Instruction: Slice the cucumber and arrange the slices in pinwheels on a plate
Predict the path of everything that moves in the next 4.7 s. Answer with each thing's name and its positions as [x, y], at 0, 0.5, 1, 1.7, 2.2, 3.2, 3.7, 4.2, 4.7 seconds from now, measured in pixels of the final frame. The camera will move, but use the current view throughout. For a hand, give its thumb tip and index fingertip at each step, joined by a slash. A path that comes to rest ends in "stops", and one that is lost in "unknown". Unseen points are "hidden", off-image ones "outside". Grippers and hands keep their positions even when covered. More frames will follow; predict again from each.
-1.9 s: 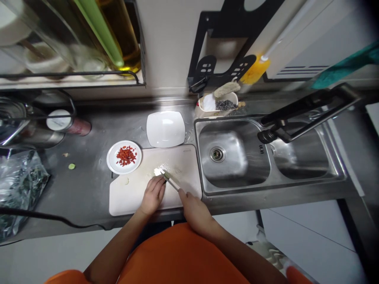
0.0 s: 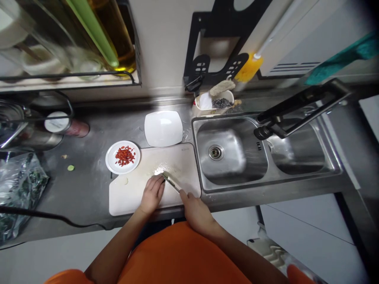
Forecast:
kitchen knife: [175, 185] [175, 184] [170, 178] [167, 173] [173, 177] [174, 184] [171, 181] [166, 175] [173, 183]
right hand: [191, 212]/[182, 195] [192, 211]/[182, 195] [186, 195]/[178, 191] [180, 188]/[173, 183] [189, 193]/[180, 186] [190, 206]/[181, 195] [187, 197]/[178, 191] [180, 187]/[174, 187] [190, 203]/[181, 195]

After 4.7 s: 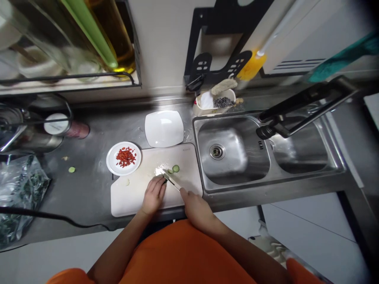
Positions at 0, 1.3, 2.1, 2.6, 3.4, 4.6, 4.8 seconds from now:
right hand: [192, 204]/[183, 196] [186, 194]/[178, 189] [188, 192]/[179, 186] [193, 206]/[184, 198] [191, 202]/[182, 195] [190, 199]/[181, 193] [192, 205]/[182, 197]

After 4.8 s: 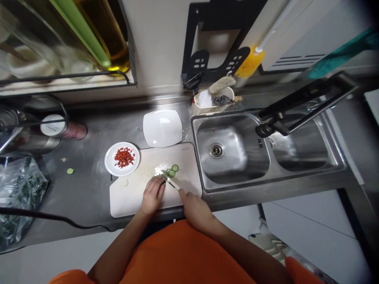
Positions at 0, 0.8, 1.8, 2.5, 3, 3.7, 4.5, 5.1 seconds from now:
kitchen knife: [175, 185] [173, 184] [167, 175] [173, 186] [173, 185] [169, 181] [172, 175] [173, 185]
right hand: [191, 205]/[182, 197] [189, 201]/[180, 195] [180, 188]/[173, 184] [190, 204]/[181, 196] [189, 202]/[180, 195] [183, 193]/[177, 190] [185, 188]/[177, 181] [189, 205]/[180, 196]

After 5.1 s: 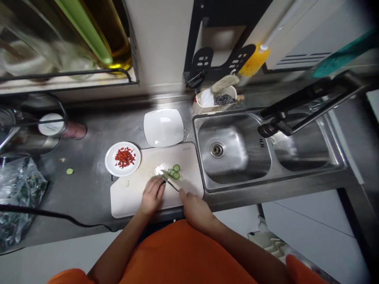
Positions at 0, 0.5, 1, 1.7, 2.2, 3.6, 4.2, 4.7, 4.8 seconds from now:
kitchen knife: [175, 185] [174, 184] [171, 181] [167, 175] [172, 181] [171, 183] [168, 180] [165, 176] [166, 176]
right hand: [191, 205]/[182, 196] [191, 205]/[181, 196] [187, 197]/[179, 193] [181, 188]/[173, 182] [188, 196]/[180, 193] [186, 200]/[179, 194] [181, 191]/[175, 190] [179, 189]/[172, 185] [180, 189]/[172, 184]

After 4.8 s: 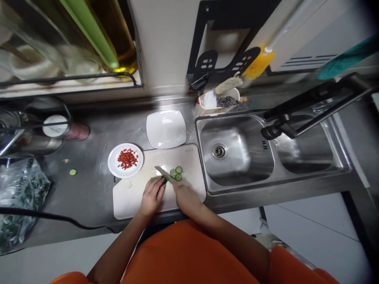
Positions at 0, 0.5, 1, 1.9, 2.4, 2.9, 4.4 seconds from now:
kitchen knife: [168, 177] [184, 185] [188, 181] [196, 187] [201, 188] [191, 189] [168, 188]
dark green cucumber: [164, 180] [137, 189] [119, 190] [121, 200] stops
left hand: [163, 186]/[165, 179] [141, 189]/[137, 182] [125, 189]/[114, 182] [182, 171]/[182, 166] [176, 170]/[179, 166] [158, 175]/[160, 175] [156, 180]/[154, 174]
right hand: [182, 191]/[174, 186] [193, 193]/[187, 188] [193, 190]/[191, 185] [203, 195]/[198, 191] [219, 202]/[210, 194] [202, 199]/[194, 192] [182, 202]/[176, 198]

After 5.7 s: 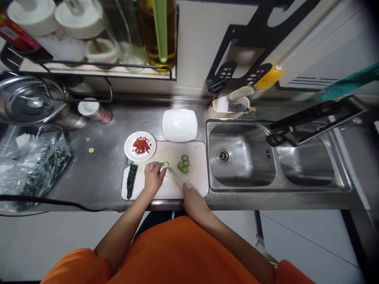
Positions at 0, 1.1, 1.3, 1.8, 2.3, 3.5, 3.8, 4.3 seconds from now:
kitchen knife: [179, 179] [186, 185] [187, 185] [187, 183] [179, 177] [178, 176] [182, 181] [184, 180]
round cucumber slice: hidden [179, 166] [179, 167] [171, 168] stops
left hand: [165, 168]/[164, 163] [180, 166]/[180, 163] [179, 166]/[180, 165] [167, 168]/[168, 168] [166, 171]/[166, 165] [166, 170]/[167, 165] [166, 169]/[167, 165] [168, 166]/[169, 167]
right hand: [190, 195]/[184, 188] [202, 202]/[193, 196] [203, 202]/[194, 197] [203, 199]/[195, 194] [192, 192]/[185, 186] [189, 191]/[183, 185] [196, 198]/[188, 190] [199, 198]/[190, 189]

